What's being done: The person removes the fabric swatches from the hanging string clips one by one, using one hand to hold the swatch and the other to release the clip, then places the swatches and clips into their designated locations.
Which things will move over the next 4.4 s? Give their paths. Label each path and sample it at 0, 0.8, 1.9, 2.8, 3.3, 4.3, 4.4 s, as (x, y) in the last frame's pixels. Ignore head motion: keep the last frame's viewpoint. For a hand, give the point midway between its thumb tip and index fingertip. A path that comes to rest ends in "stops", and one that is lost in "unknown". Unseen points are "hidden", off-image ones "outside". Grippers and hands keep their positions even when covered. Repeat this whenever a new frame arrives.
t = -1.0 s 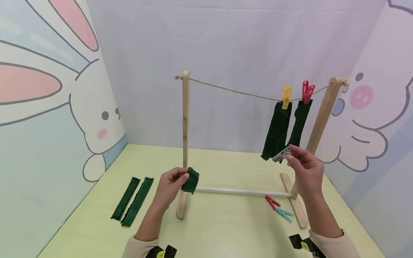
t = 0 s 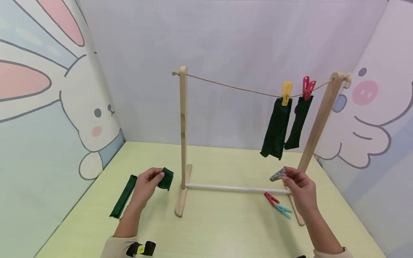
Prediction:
dark green fabric swatch: (166, 178) (162, 175) (154, 188) (153, 195) (150, 199) stops
gray clothespin: (278, 175) (276, 193) (281, 203) (281, 219) stops
left hand: (162, 174) (155, 171) (150, 193) (143, 207) (139, 212) stops
right hand: (286, 174) (280, 191) (289, 205) (291, 226) (291, 230) (292, 221) (294, 218)

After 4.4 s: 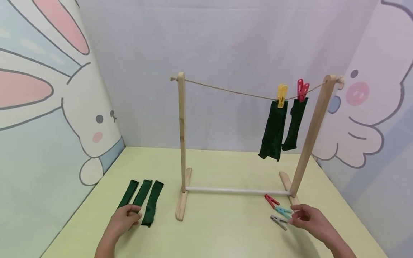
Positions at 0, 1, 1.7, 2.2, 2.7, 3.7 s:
left hand: (138, 216) (166, 190) (182, 177) (194, 171) (209, 167) (237, 157)
right hand: (293, 218) (294, 175) (299, 153) (298, 137) (299, 122) (301, 95)

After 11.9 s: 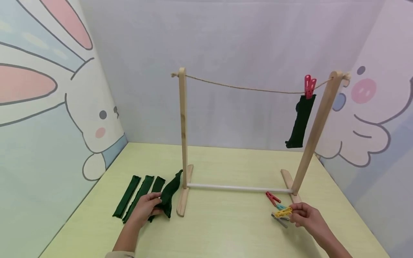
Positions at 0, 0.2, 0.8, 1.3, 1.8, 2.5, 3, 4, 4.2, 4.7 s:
wide dark green fabric swatch: (169, 193) (169, 195) (166, 200) (165, 202) stops
yellow clothespin: (284, 212) (284, 214) (284, 221) (288, 227) stops
left hand: (159, 200) (158, 205) (157, 213) (153, 216) (157, 205) (202, 189) (224, 180) (260, 161) (269, 156) (281, 147)
right hand: (294, 215) (294, 216) (295, 227) (301, 234) (313, 219) (322, 180) (336, 149) (340, 100) (337, 90) (327, 76)

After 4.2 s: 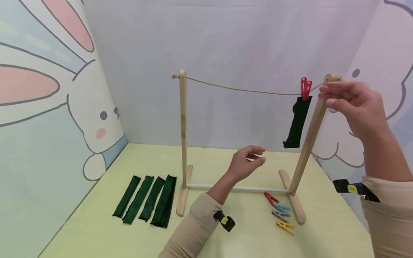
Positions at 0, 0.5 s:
left hand: (267, 156) (279, 147)
right hand: (331, 92) (322, 79)

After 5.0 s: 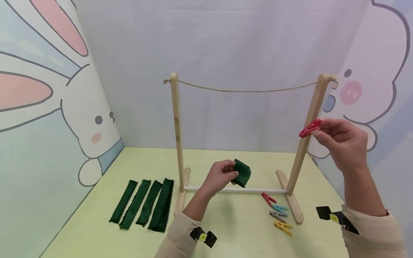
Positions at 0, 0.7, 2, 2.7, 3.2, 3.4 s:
dark green fabric swatch: hidden (225, 183) (198, 200) (191, 211) stops
red clothespin: hidden (299, 157) (282, 185) (275, 201) (275, 210) (274, 213)

